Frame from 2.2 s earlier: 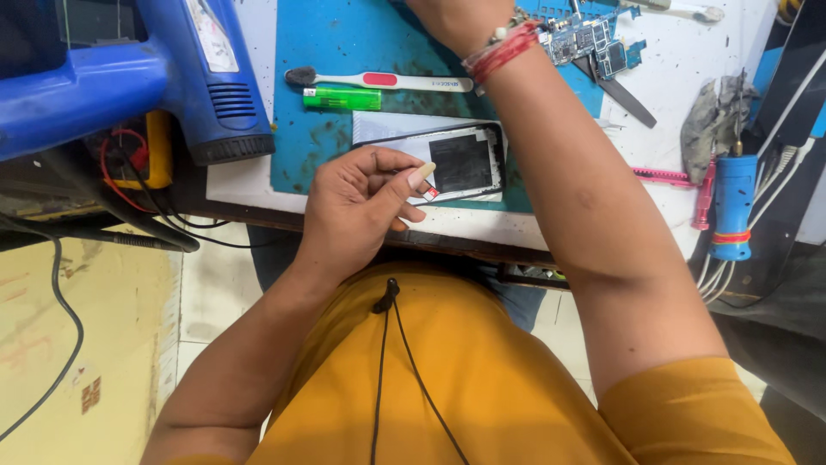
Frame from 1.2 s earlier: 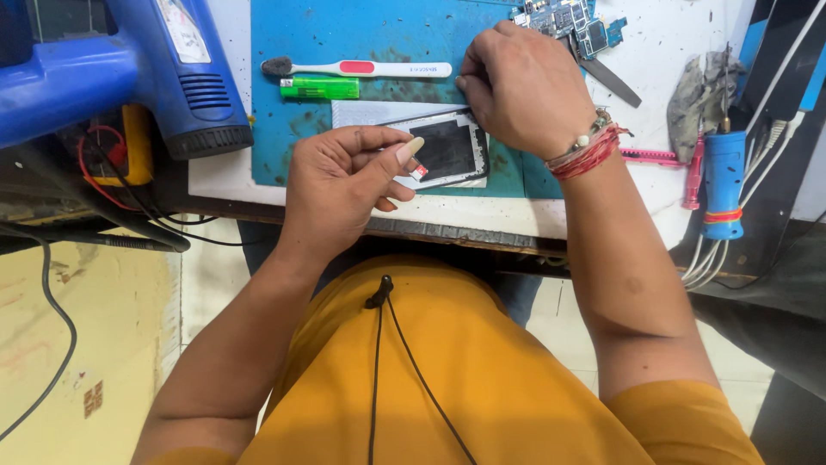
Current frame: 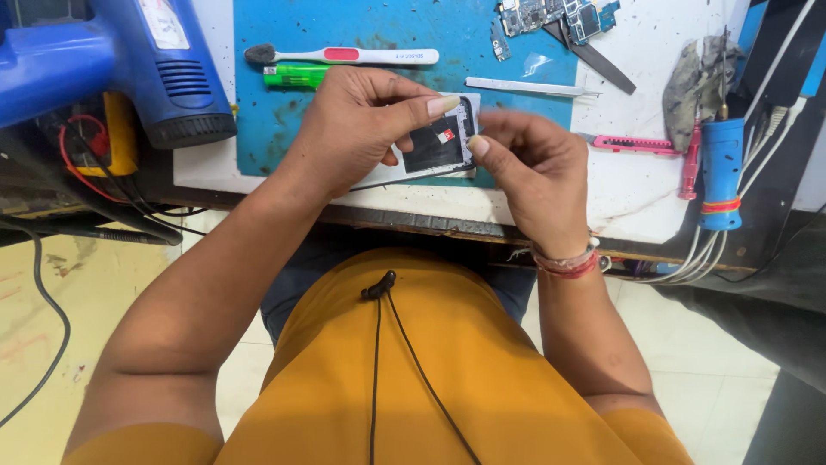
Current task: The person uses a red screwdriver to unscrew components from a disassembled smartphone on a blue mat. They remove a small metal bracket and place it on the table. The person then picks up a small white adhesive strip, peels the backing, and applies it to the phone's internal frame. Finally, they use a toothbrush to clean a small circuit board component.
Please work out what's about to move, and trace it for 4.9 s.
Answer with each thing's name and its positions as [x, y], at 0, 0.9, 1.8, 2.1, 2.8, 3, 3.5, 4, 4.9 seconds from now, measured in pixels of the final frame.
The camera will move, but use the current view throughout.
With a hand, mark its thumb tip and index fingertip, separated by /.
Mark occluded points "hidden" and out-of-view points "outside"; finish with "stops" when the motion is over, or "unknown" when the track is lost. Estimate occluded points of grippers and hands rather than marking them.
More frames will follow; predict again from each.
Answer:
black smartphone with back cover removed: [403, 142] [403, 142] [403, 142] [403, 142] [419, 165] [423, 170] [427, 178] [426, 184] [438, 185]
SIM tray with red SIM card: [444, 132] [448, 125] [443, 124] [444, 125] [501, 106] [491, 119] [480, 131] [478, 143] hidden
small white SIM card: [463, 96] [458, 116] hidden hidden hidden hidden hidden hidden hidden
left hand: [439, 104]/[442, 108] [442, 107]/[447, 103] [440, 103]/[446, 105] [443, 107]/[446, 94] [414, 186]/[437, 147] [420, 182]/[446, 156] [428, 190]/[452, 164] [425, 196]/[452, 168] [430, 200]/[453, 171]
right hand: [479, 145]/[481, 120] [461, 125]/[466, 88] [448, 126]/[455, 99] [453, 131]/[465, 96] [505, 120]/[512, 87] [495, 132]/[502, 98] [482, 144]/[490, 110] [475, 154]/[489, 129] [478, 191]/[476, 164]

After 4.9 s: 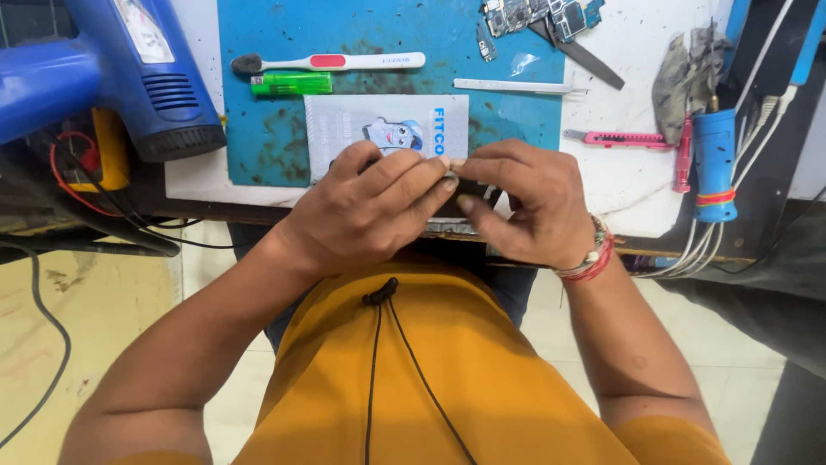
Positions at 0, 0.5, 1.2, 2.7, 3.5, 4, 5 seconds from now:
black smartphone with back cover removed: [432, 194] [490, 180] [540, 184] [558, 135] [490, 173] [469, 151] [560, 127]
white FITCOM padded sleeve: [387, 134] [387, 134] [403, 144] [364, 139] [389, 160] [377, 167] [457, 139]
left hand: [425, 209]/[447, 180] [461, 247]/[436, 131] [421, 185]/[419, 103] [381, 180]/[387, 90] [439, 208]/[460, 107] [459, 202]/[465, 78] [388, 136]/[382, 100]
right hand: [473, 199]/[470, 172] [563, 187]/[547, 185] [660, 178]/[594, 190] [656, 175]/[608, 159] [576, 186]/[539, 205] [509, 190]/[539, 156] [600, 147]/[618, 132]

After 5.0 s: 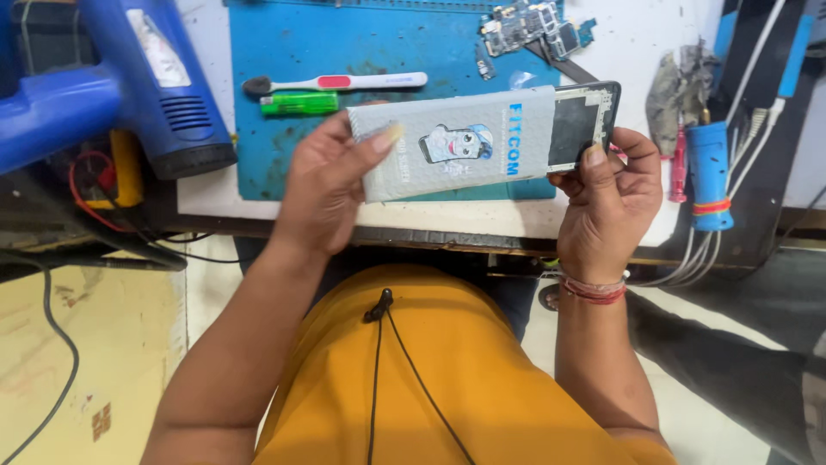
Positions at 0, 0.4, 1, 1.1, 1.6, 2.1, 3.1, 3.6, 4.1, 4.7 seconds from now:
green lighter: [299, 103] [299, 103] [299, 103] [299, 103] [299, 103] [299, 103] outside hidden hidden outside
left hand: [385, 141]/[379, 105] [434, 160]/[439, 136] [433, 206]/[438, 174] [396, 176]/[395, 155] [386, 172]/[386, 159] [394, 179]/[391, 166] [388, 198]/[379, 210] [394, 198]/[383, 211] [396, 199]/[384, 214] [405, 198]/[391, 205]
right hand: [595, 150]/[613, 134] [554, 169]/[566, 146] [748, 200]/[788, 195] [733, 208]/[768, 203] [726, 223]/[751, 214] [708, 203]/[724, 191] [409, 5]/outside outside outside [422, 74]/[418, 75]

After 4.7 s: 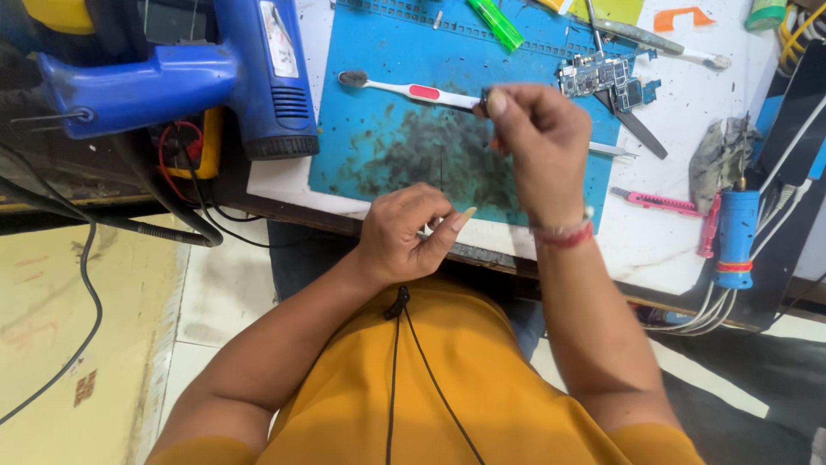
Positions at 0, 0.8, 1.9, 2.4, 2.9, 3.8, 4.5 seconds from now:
small circuit board: [591, 75] [591, 75] [591, 75] [591, 75] [591, 75] [591, 75] [499, 164]
left hand: [463, 215]/[447, 219] [447, 269]/[444, 264] [450, 264]/[451, 257] [450, 264]/[450, 255] [456, 259]/[457, 253] [561, 113]/[561, 56] [489, 166]/[490, 125]
right hand: [498, 101]/[491, 101] [500, 305]/[506, 298] [529, 285]/[537, 288] [507, 289]/[526, 281] [514, 301]/[519, 303] [518, 277]/[524, 283] [517, 276]/[527, 266]

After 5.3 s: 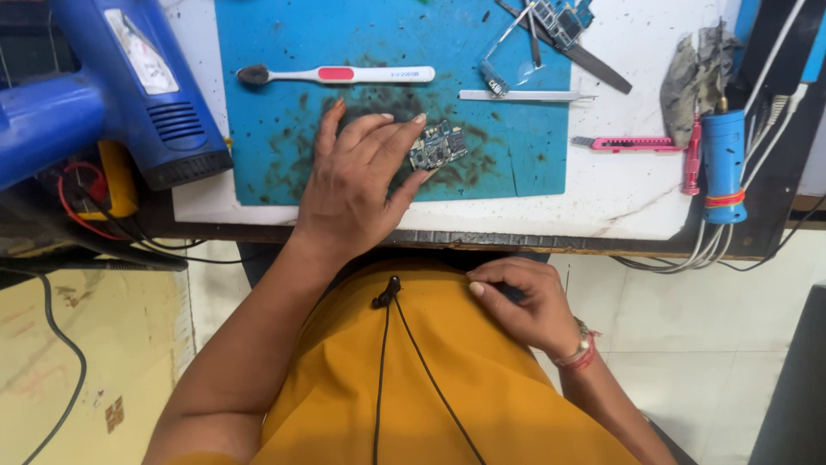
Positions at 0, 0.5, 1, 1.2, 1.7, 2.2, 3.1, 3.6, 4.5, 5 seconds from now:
white and red toothbrush: [336, 74] [336, 74] [336, 74] [336, 74] [336, 74] [330, 67] [494, 185] [478, 194] [505, 194] [502, 209]
small circuit board: [438, 146] [431, 147] [426, 153] [420, 154] [420, 154] [420, 154] [418, 151] [417, 155] [410, 158] [410, 152]
left hand: [423, 176]/[418, 119] [421, 178]/[414, 125] [432, 195]/[410, 143] [432, 200]/[414, 127] [438, 194]/[403, 103] [428, 181]/[397, 127] [426, 186]/[416, 121] [423, 189]/[413, 124] [422, 186]/[407, 122] [418, 191]/[406, 125]
right hand: [480, 287]/[479, 280] [451, 199]/[444, 181] [445, 189]/[460, 177] [532, 159]/[540, 154] [674, 149]/[687, 141] [357, 73]/[340, 46] [486, 200]/[461, 174] [492, 204]/[453, 177] [501, 208]/[466, 180] [502, 223]/[468, 195]

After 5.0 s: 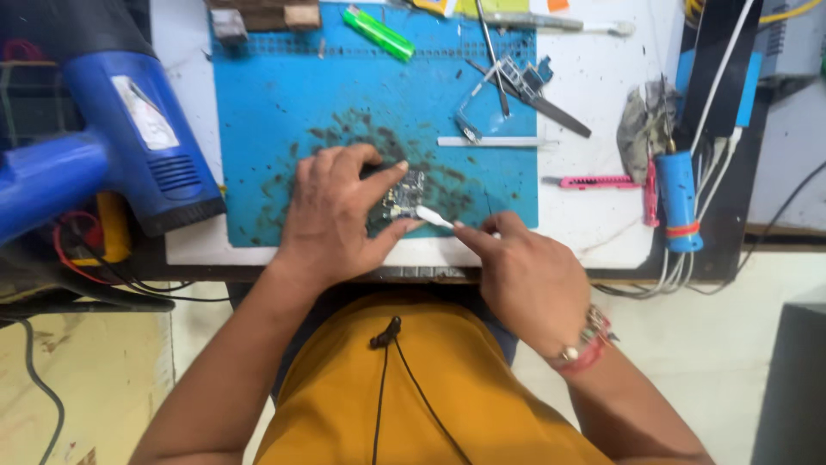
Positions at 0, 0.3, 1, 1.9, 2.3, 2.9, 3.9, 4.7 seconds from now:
white and red toothbrush: [490, 243] [464, 217] [492, 202] [491, 228] [482, 211] [473, 218] [483, 205] [482, 251]
right hand: [491, 256]/[458, 230] [446, 223]/[432, 198] [458, 202]/[432, 187] [444, 239]/[431, 213] [449, 209]/[426, 184] [437, 230]/[418, 199] [460, 199]/[435, 171] [453, 257]/[432, 231]

